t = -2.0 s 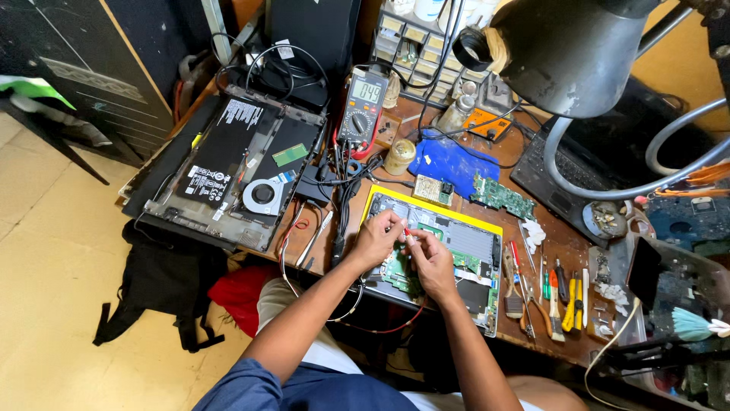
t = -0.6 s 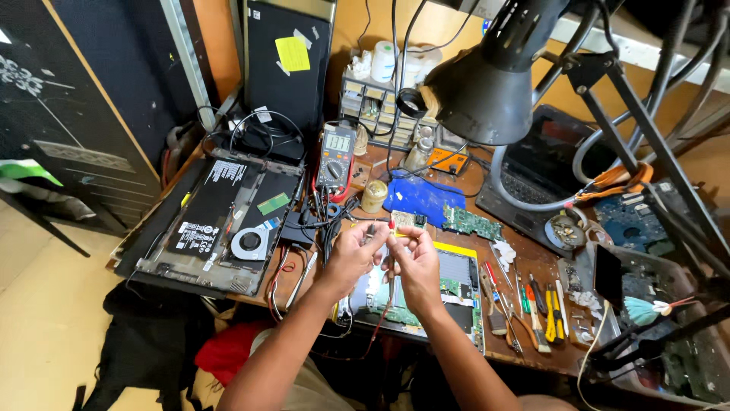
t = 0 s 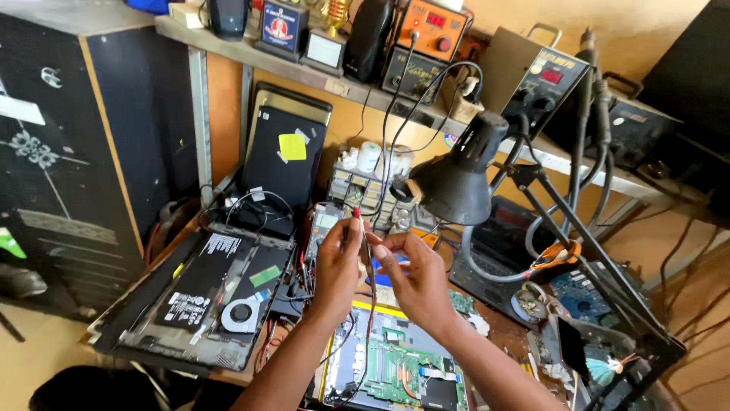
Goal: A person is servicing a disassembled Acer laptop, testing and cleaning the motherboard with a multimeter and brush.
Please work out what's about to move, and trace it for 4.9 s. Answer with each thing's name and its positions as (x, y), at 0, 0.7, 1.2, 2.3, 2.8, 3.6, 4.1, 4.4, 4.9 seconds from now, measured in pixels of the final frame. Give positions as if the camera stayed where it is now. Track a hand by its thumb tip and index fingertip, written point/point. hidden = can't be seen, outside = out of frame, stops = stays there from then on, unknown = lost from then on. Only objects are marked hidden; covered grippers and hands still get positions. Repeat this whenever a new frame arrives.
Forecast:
red multimeter probe: (360, 232) (430, 160) (433, 152) (447, 152) (447, 155) (368, 313) (377, 322) (369, 309) (354, 318)
black multimeter probe: (346, 236) (418, 168) (419, 164) (434, 163) (434, 168) (376, 328) (371, 326) (364, 316) (348, 323)
left hand: (361, 225)/(374, 229) (440, 160)/(441, 168) (440, 157)/(449, 167) (453, 154)/(461, 164) (453, 159)/(462, 169) (367, 303)/(374, 306) (388, 319)/(370, 310) (339, 269)/(335, 262) (334, 261)/(314, 231)
right hand: (381, 247)/(383, 250) (500, 55)/(504, 65) (477, 82)/(466, 68) (483, 73)/(462, 65) (482, 85)/(477, 92) (387, 342)/(395, 317) (378, 343)/(369, 340) (366, 323)/(358, 324) (352, 331)/(344, 331)

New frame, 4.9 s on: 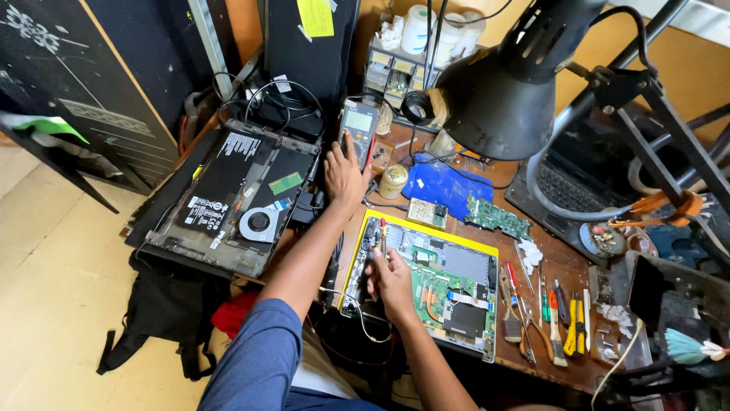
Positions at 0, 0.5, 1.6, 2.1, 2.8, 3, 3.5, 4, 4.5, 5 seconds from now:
red multimeter probe: (383, 236) (381, 235) (393, 242) (415, 241) (432, 250) (423, 254) (425, 256) (421, 258) (417, 262) (414, 261)
black multimeter probe: (376, 241) (373, 243) (386, 248) (405, 263) (401, 244) (402, 246) (404, 245) (400, 250) (391, 257) (388, 256)
left hand: (370, 168)/(346, 132) (368, 167)/(343, 136) (368, 167)/(340, 134) (397, 200)/(393, 204) (401, 238)/(417, 244) (405, 239)/(417, 253) (406, 242)/(415, 259) (403, 248)/(414, 262) (411, 244)/(414, 261) (408, 242)/(412, 260)
right hand: (379, 250)/(372, 249) (377, 252)/(370, 250) (388, 259)/(379, 256) (412, 257)/(398, 253) (436, 264)/(429, 250) (428, 267)/(417, 257) (430, 268)/(418, 259) (427, 270)/(415, 265) (422, 272)/(410, 267) (420, 269)/(408, 263)

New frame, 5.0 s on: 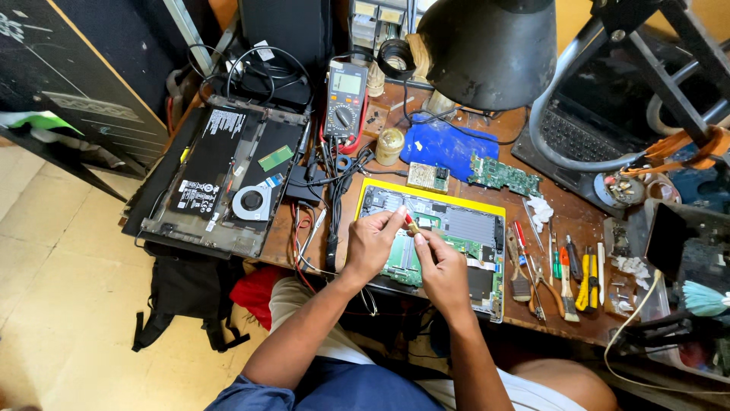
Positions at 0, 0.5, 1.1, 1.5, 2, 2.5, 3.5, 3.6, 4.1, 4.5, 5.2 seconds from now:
red multimeter probe: (413, 227) (418, 223) (386, 222) (349, 223) (321, 206) (301, 229) (317, 169) (317, 171) (324, 180) stops
black multimeter probe: (386, 224) (387, 221) (378, 231) (360, 229) (338, 216) (315, 222) (324, 168) (323, 170) (328, 179) (326, 175) (325, 173)
left hand: (405, 208)/(411, 226) (398, 205)/(412, 220) (395, 220)/(394, 215) (361, 217)/(373, 216) (326, 189)/(339, 187) (304, 259)/(329, 182) (327, 167)/(331, 167) (328, 169)/(331, 169) (331, 175)/(331, 167) stops
right hand: (420, 235)/(407, 229) (423, 235)/(410, 229) (398, 242)/(389, 245) (366, 243)/(363, 233) (355, 165)/(358, 166) (331, 125)/(340, 133) (335, 118)/(346, 118) (337, 117)/(347, 118) (341, 113)/(350, 113) (338, 118)/(342, 108) (335, 115)/(342, 115)

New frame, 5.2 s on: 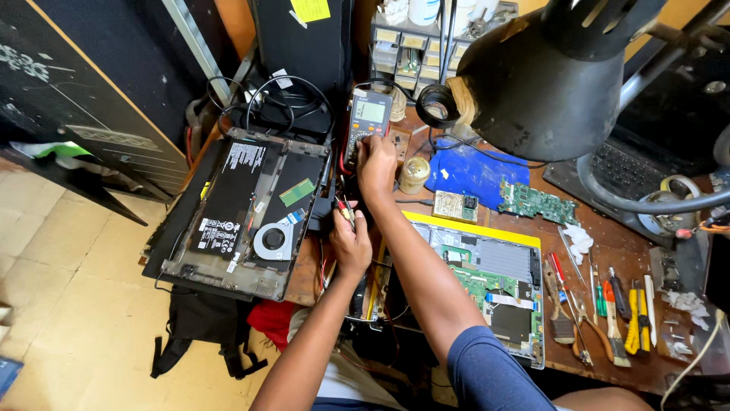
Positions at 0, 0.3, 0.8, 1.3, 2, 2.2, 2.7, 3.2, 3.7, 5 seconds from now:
red multimeter probe: (347, 213) (346, 213) (349, 209) (352, 208) (344, 209) (346, 211) (348, 208) (429, 229) (485, 257) (468, 277)
black multimeter probe: (351, 210) (350, 211) (357, 208) (359, 206) (350, 205) (352, 207) (359, 206) (437, 231) (500, 253) (487, 270)
left hand: (355, 211)/(355, 205) (356, 211)/(356, 205) (345, 207)/(348, 200) (355, 211)/(364, 213) (349, 208)/(362, 230) (349, 208)/(361, 225) (362, 205)/(363, 205) (435, 227)/(436, 213) (498, 261)/(486, 264) (483, 278)/(482, 290)
right hand: (359, 145)/(366, 145) (351, 149)/(363, 142) (350, 208)/(351, 210) (363, 220)/(358, 207) (342, 171)/(341, 158) (343, 175)/(343, 162) (369, 205)/(367, 191) (442, 247)/(438, 231) (590, 279)/(588, 278) (525, 287)/(523, 285)

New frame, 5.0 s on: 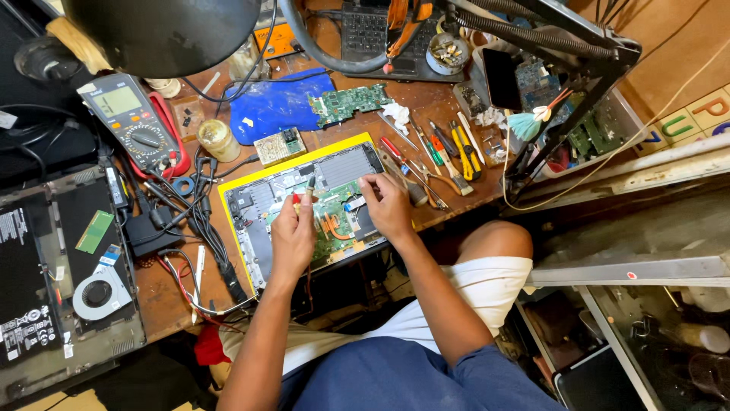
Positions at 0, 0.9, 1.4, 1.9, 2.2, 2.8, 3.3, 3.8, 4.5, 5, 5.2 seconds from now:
red multimeter probe: (297, 205) (302, 215) (256, 232) (256, 233) (257, 233) (258, 231) (256, 224) (291, 217) (297, 214) (268, 206) (230, 223)
black multimeter probe: (309, 190) (344, 205) (295, 205) (300, 208) (299, 207) (298, 207) (302, 204) (305, 216) (309, 216) hidden hidden
left hand: (307, 199)/(318, 208) (308, 205)/(323, 218) (268, 208)/(280, 203) (271, 205)/(281, 209) (271, 205)/(281, 208) (271, 205)/(281, 210) (261, 204)/(266, 191) (271, 205)/(278, 189) (281, 204)/(282, 184) (250, 196)/(266, 186) (181, 172)/(203, 173)
right hand: (359, 182)/(359, 181) (352, 189)/(345, 186) (287, 200)/(276, 211) (291, 207)/(290, 225) (293, 205)/(291, 225) (291, 205)/(294, 228) (293, 196)/(279, 209) (298, 201)/(282, 198) (301, 201)/(292, 203) (270, 194)/(264, 195) (231, 194)/(227, 194)

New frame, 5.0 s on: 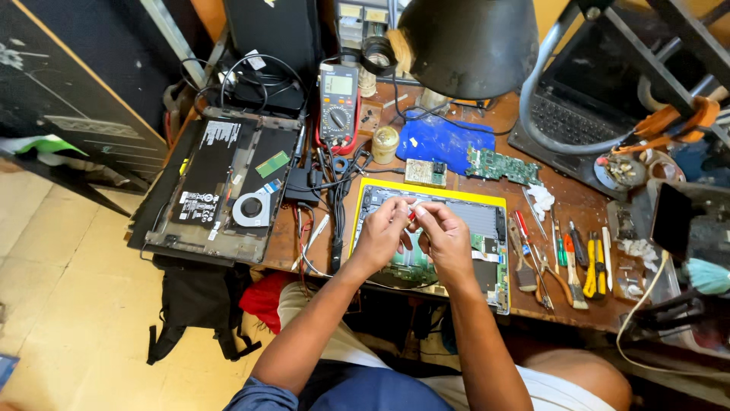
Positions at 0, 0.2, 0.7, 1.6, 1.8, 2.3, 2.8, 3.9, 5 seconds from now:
red multimeter probe: (411, 218) (378, 214) (346, 166) (347, 169) (348, 170) (347, 172) (348, 173) (348, 176) (353, 190)
left hand: (403, 203)/(415, 201) (361, 158)/(371, 166) (340, 111)/(330, 120) (335, 115)/(336, 124) (335, 114)/(337, 126) (346, 112)/(334, 124) (344, 113)/(331, 124) (343, 116)/(332, 123) (376, 180)/(378, 187)
right hand: (419, 210)/(413, 208) (393, 193)/(388, 192) (357, 153)/(351, 155) (352, 157)/(346, 160) (355, 159)/(349, 161) (353, 158)/(347, 161) (353, 160)/(347, 162) (356, 164)/(349, 164) (418, 180)/(417, 179)

